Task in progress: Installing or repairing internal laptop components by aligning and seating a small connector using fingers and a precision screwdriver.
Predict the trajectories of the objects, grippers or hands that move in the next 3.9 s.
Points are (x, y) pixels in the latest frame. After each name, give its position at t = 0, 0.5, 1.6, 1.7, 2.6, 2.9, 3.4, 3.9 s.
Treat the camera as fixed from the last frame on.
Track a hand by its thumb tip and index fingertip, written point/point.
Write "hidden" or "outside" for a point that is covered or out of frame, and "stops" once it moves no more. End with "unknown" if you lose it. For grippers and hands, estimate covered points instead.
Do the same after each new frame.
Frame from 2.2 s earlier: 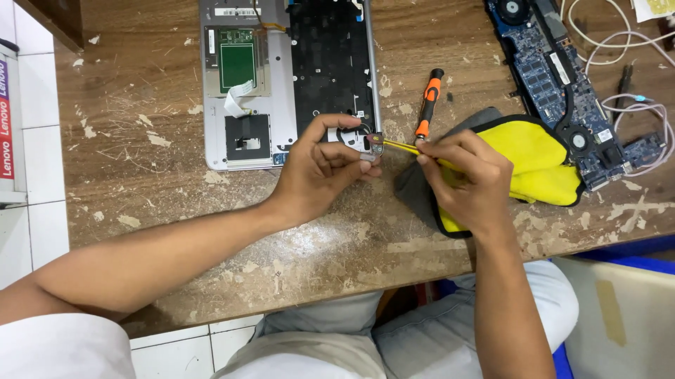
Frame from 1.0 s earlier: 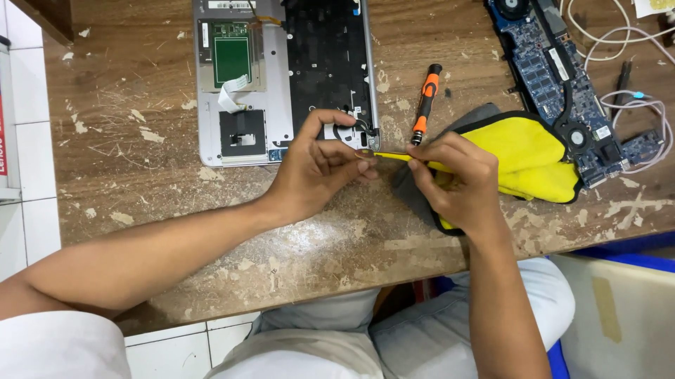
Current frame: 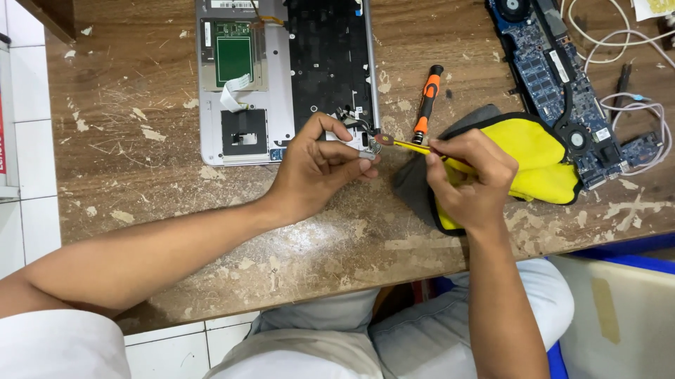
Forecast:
small yellow-handled brush: (422, 151) (415, 157) (423, 150) (424, 151) (416, 150) (418, 150) (431, 163) (424, 144)
left hand: (364, 164)/(352, 138) (363, 163)/(349, 134) (368, 165)/(365, 152) (365, 163)/(366, 151) (360, 166)/(342, 144) (360, 164)/(342, 143) (359, 166)/(345, 156) (361, 164)/(347, 156)

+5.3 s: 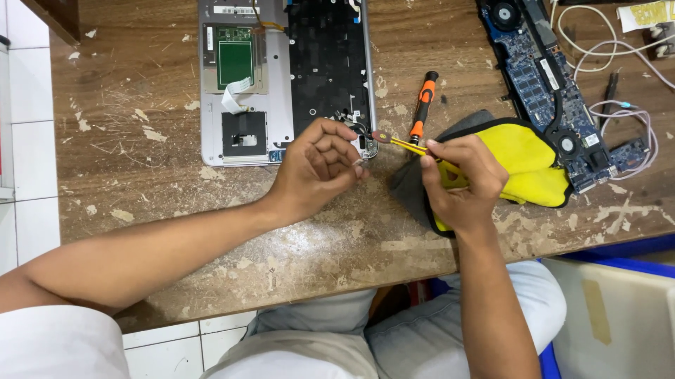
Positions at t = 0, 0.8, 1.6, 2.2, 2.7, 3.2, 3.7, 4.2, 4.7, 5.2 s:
small yellow-handled brush: (420, 151) (403, 162) (403, 160) (399, 162) (402, 162) (401, 163) (409, 163) (405, 164) (407, 160) (408, 148)
left hand: (360, 171)/(355, 139) (358, 159)/(344, 125) (359, 164)/(345, 131) (359, 166)/(349, 131) (359, 165)/(346, 128) (361, 168)/(349, 130) (355, 164)/(344, 128) (361, 168)/(352, 131) (361, 166)/(352, 132) (356, 163)/(346, 133)
right hand: (421, 152)/(424, 146) (407, 158)/(414, 158) (405, 157)/(413, 162) (400, 160)/(409, 165) (403, 160)/(413, 167) (402, 162)/(412, 168) (409, 160)/(419, 165) (404, 162)/(413, 164) (407, 158)/(416, 161) (412, 151)/(421, 153)

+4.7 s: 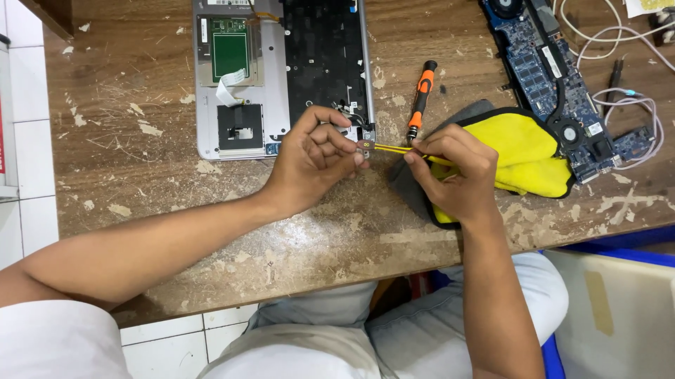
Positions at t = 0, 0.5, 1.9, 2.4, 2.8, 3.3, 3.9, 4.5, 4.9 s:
small silver metal hinge bracket: (362, 153) (359, 151) (359, 146) (359, 146) (362, 148) (355, 147) (361, 150) (363, 150) (352, 137)
left hand: (358, 158)/(349, 123) (353, 155)/(343, 124) (352, 150)/(342, 125) (354, 151)/(343, 125) (355, 153)/(345, 129) (353, 150)/(344, 126) (359, 157)/(345, 123) (359, 157)/(345, 121) (348, 143)/(334, 121)

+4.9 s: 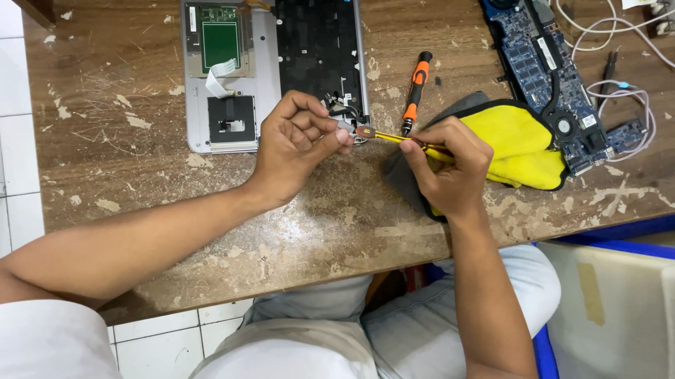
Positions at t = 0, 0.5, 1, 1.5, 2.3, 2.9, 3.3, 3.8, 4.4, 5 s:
small yellow-handled brush: (404, 141) (401, 145) (400, 149) (399, 147) (401, 149) (396, 148) stops
small silver metal hinge bracket: (346, 130) (349, 134) (351, 141) (358, 152) (354, 138) (349, 141) (347, 135) (350, 138) (351, 141) (354, 146)
left hand: (342, 135)/(328, 113) (347, 143)/(335, 115) (350, 148)/(339, 121) (355, 158)/(344, 127) (354, 146)/(353, 121) (354, 149)/(355, 130) (352, 145)/(351, 124) (354, 147)/(354, 125) (354, 151)/(355, 129) (357, 158)/(359, 132)
right hand: (401, 137)/(411, 139) (399, 141)/(408, 139) (397, 143)/(408, 141) (396, 144)/(408, 143) (400, 144)/(412, 145) (392, 146)/(405, 147) (388, 145)/(402, 150) (388, 149)/(403, 155) (387, 149)/(395, 153) (386, 149)/(394, 150)

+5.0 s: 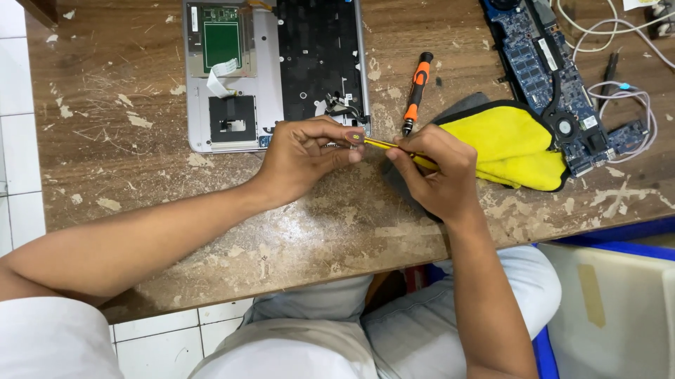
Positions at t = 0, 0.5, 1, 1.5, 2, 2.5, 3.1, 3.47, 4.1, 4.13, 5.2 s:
small silver metal hinge bracket: (354, 145) (354, 147) (351, 139) (351, 138) (349, 133) (352, 136) (353, 134) (354, 135) (354, 130) (354, 130) (353, 137)
left hand: (357, 157)/(360, 132) (358, 160)/(361, 125) (357, 149)/(357, 115) (354, 148)/(352, 128) (354, 144)/(348, 117) (354, 143)/(354, 130) (353, 144)/(358, 126) (354, 145)/(360, 127) (350, 139)/(359, 119) (350, 138)/(358, 116) (353, 146)/(350, 130)

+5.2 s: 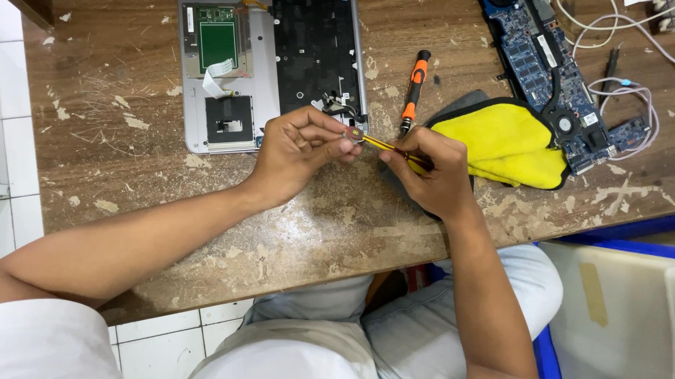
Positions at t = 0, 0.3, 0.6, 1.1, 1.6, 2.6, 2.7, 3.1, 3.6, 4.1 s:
left hand: (349, 145)/(346, 130) (352, 152)/(347, 141) (345, 142)/(337, 124) (348, 145)/(337, 122) (351, 146)/(346, 136) (349, 143)/(352, 116) (349, 142)/(352, 116) (346, 139)/(352, 117) (348, 141)/(349, 124) (347, 137)/(351, 118)

